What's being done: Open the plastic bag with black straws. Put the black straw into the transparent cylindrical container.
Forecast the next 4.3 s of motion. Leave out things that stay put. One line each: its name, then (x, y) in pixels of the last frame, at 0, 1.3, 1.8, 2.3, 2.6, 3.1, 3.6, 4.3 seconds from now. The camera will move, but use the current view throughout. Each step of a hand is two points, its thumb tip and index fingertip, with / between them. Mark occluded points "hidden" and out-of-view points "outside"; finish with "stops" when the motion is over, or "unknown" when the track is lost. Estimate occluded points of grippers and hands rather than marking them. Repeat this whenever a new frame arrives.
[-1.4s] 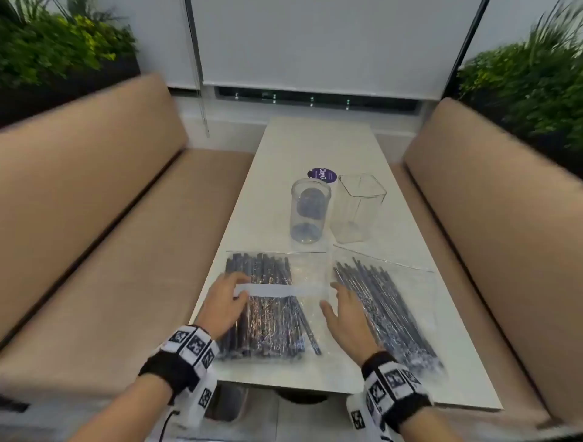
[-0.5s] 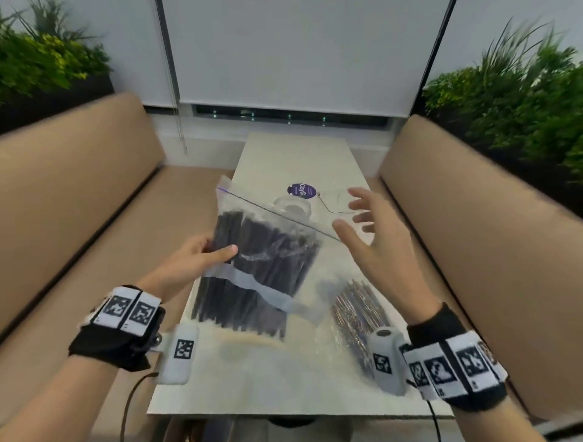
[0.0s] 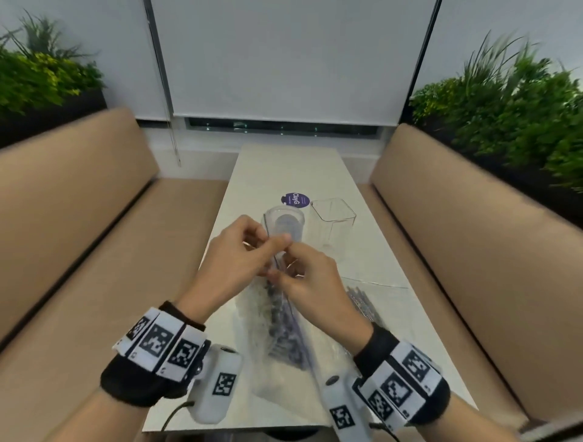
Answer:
zip bag of black straws with white label strip: (282, 328) (292, 344) (279, 308) (269, 327) (284, 318) (265, 323) (232, 275) (265, 275)
left hand: (290, 230)/(270, 240) (264, 259)/(282, 251) (188, 300)/(245, 257) (243, 355)/(247, 265) (278, 352)/(228, 272) (248, 352)/(256, 269) (242, 305)/(230, 261) (268, 312)/(256, 248)
right hand: (270, 270)/(261, 250) (293, 246)/(298, 254) (348, 275)/(350, 263) (313, 308)/(297, 316) (293, 318)/(284, 296) (283, 292)/(272, 294) (258, 241)/(254, 244) (297, 238)/(277, 248)

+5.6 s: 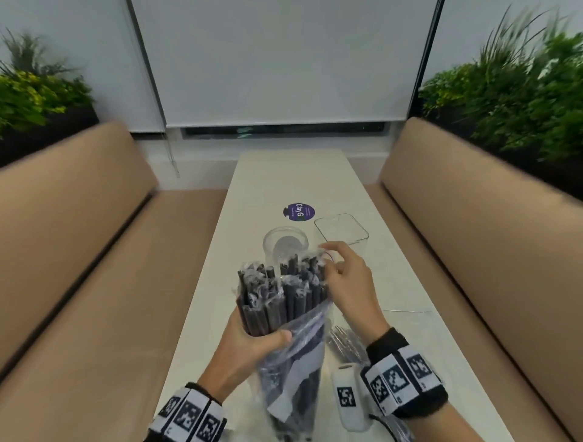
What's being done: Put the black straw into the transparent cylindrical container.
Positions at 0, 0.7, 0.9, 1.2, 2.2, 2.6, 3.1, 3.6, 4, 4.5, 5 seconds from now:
zip bag of black straws with white label strip: (291, 360) (268, 345) (269, 338) (271, 332) (278, 328) (298, 314) (304, 322) (298, 312) (296, 318) (297, 320) (301, 328)
bunch of wrapped black straws: hidden hidden hidden hidden (289, 262) (328, 239) (333, 245) (375, 164) (362, 192) (346, 229) (346, 229)
left hand: (290, 339)/(279, 301) (258, 342)/(263, 310) (260, 332)/(264, 295) (267, 322)/(259, 300) (283, 306)/(259, 270) (301, 295)/(277, 259) (305, 297)/(281, 265) (297, 295)/(279, 265) (291, 308)/(280, 283) (293, 305)/(282, 284) (299, 307)/(288, 276)
right hand: (326, 258)/(317, 249) (324, 272)/(306, 257) (303, 287)/(299, 281) (290, 276)/(287, 273) (280, 272)/(283, 255) (321, 213)/(329, 209) (323, 232)/(320, 235) (388, 124)/(383, 133) (365, 171)/(374, 167) (370, 187)/(401, 177) (300, 271)/(311, 269)

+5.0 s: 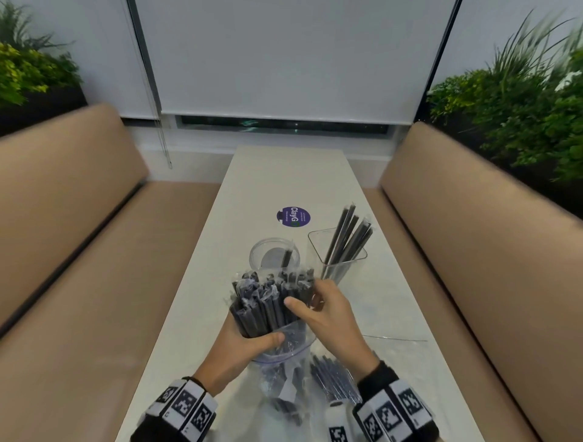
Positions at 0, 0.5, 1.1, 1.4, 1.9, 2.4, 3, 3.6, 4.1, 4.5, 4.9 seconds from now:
zip bag of black straws with white label strip: (284, 363) (286, 352) (288, 346) (287, 344) (282, 354) (281, 353) (284, 365) (284, 348) stops
bunch of wrapped black straws: (302, 296) (325, 264) (325, 267) (365, 208) (345, 225) (342, 249) (342, 249) hidden hidden hidden hidden
bunch of wrapped black straws: hidden hidden hidden hidden hidden hidden (294, 300) (332, 254) (394, 165) (341, 233) (337, 241)
left hand: (284, 337)/(273, 299) (285, 324)/(274, 291) (291, 317)/(274, 282) (286, 321)/(273, 289) (278, 333)/(267, 301) (279, 331)/(266, 299) (279, 338)/(285, 303) (281, 324)/(276, 291) (271, 325)/(268, 297) (268, 327)/(267, 303) (275, 327)/(270, 300)
right hand: (286, 298)/(299, 298) (312, 242)/(309, 243) (320, 236)/(318, 241) (374, 158)/(377, 156) (345, 193)/(353, 190) (356, 193)/(379, 163) (273, 302)/(283, 274) (334, 203)/(342, 203) (410, 101)/(428, 103) (333, 205)/(344, 205) (338, 197)/(369, 175)

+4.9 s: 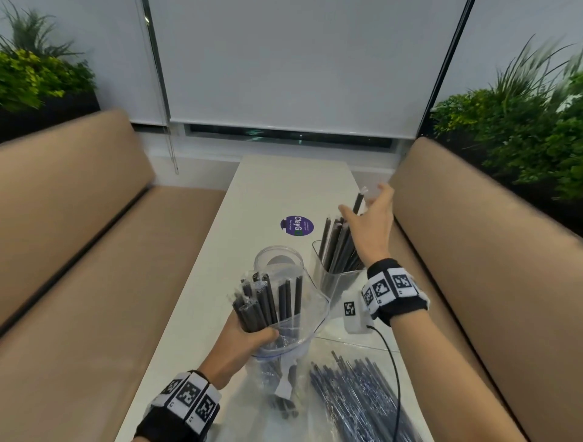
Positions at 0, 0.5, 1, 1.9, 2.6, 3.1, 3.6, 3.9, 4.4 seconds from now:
zip bag of black straws with white label strip: (282, 354) (282, 365) (285, 365) (286, 315) (283, 319) (279, 331) (280, 331) (287, 329) (281, 352)
bunch of wrapped black straws: hidden (289, 297) (300, 299) (320, 265) (375, 190) (361, 220) (345, 250) hidden hidden
bunch of wrapped black straws: hidden hidden hidden hidden (271, 311) (267, 322) (269, 321) (277, 321) (282, 322)
left hand: (278, 334)/(274, 307) (288, 333)/(288, 302) (300, 348)/(285, 287) (282, 308)/(280, 278) (276, 319)/(275, 291) (272, 328)/(271, 301) (275, 327)/(272, 301) (283, 327)/(281, 299) (289, 328)/(286, 290)
right hand: (343, 208)/(374, 188) (271, 306)/(285, 277) (288, 292)/(290, 279) (313, 235)/(314, 241) (392, 141)/(403, 126) (379, 177)/(410, 137) (345, 220)/(360, 216) (337, 238)/(358, 221) (260, 308)/(278, 282)

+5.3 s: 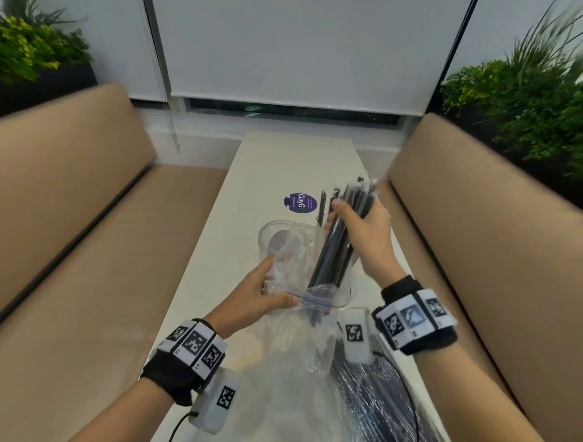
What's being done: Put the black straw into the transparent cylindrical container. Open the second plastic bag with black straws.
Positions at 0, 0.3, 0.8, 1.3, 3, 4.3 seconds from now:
zip bag of black straws with white label strip: (299, 314) (293, 346) (291, 346) (370, 319) stops
clear zip bag of black straws: (378, 396) (378, 396) (378, 396) (378, 396) (378, 396) (281, 325)
bunch of wrapped black straws: (339, 251) (390, 153) (349, 219) hidden hidden hidden
left hand: (299, 296)/(296, 253) (292, 314)/(298, 279) (291, 311)/(267, 295) unknown
right hand: (336, 201)/(338, 206) (406, 93)/(414, 95) (341, 183)/(355, 184) unknown

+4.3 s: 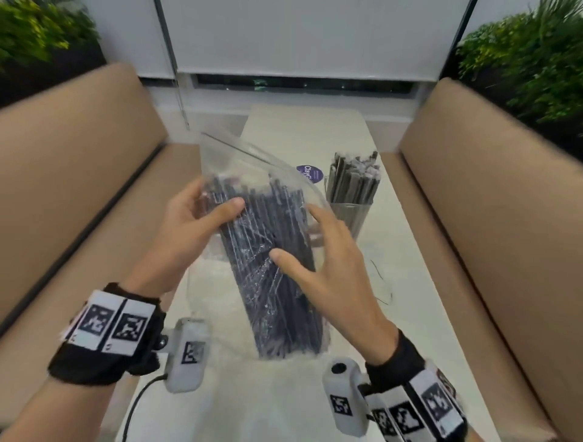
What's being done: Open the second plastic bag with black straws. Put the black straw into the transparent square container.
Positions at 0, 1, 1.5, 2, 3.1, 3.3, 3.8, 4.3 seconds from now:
clear zip bag of black straws: (269, 255) (171, 277) (185, 264) (185, 259) (223, 256) (222, 259) (220, 237) (234, 274)
left hand: (242, 203)/(241, 182) (165, 199)/(179, 210) (148, 205)/(143, 204) (151, 235)/(167, 208) (169, 295)/(159, 196) (184, 295)/(185, 203) (206, 253)/(186, 220) (211, 290)/(209, 226)
right hand: (274, 251)/(297, 208) (161, 217)/(167, 223) (188, 222)/(199, 236) (192, 233)/(196, 225) (235, 213)/(218, 229) (213, 206)/(199, 235) (228, 213)/(216, 219) (240, 229)/(227, 228)

